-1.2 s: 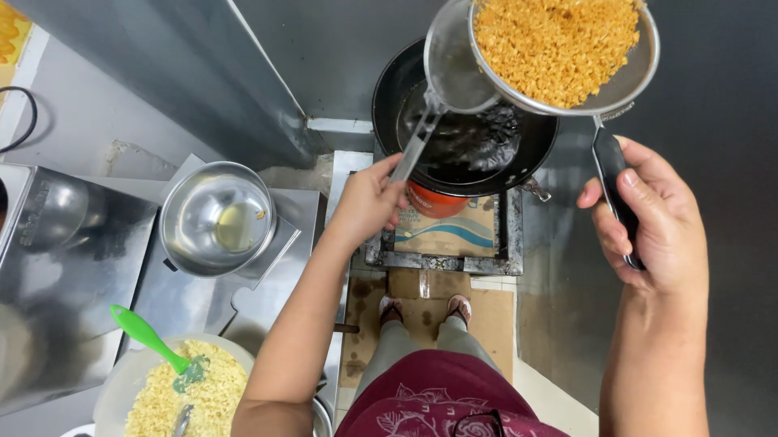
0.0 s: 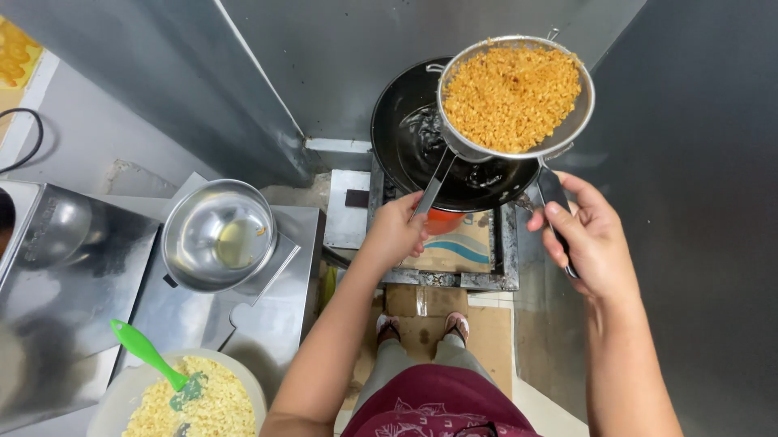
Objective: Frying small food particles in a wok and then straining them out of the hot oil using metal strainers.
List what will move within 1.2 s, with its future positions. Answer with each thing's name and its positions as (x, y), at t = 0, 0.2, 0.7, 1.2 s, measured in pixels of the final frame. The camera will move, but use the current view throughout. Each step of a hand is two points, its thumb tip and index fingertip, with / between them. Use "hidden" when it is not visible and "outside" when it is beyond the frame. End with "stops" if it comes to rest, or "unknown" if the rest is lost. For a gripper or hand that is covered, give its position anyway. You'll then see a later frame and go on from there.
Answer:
large metal strainer with black handle, filled with golden fried bits: (517, 98) (517, 93) (490, 103) (491, 105)
small mesh skimmer with steel handle: (469, 136) (443, 117) (407, 111) (400, 130)
left hand: (422, 216)/(420, 191) (405, 219)/(402, 196) (374, 230)/(371, 209) (391, 244)/(388, 216)
right hand: (551, 207)/(550, 178) (548, 202)/(549, 173) (509, 196)/(515, 173) (525, 190)/(535, 169)

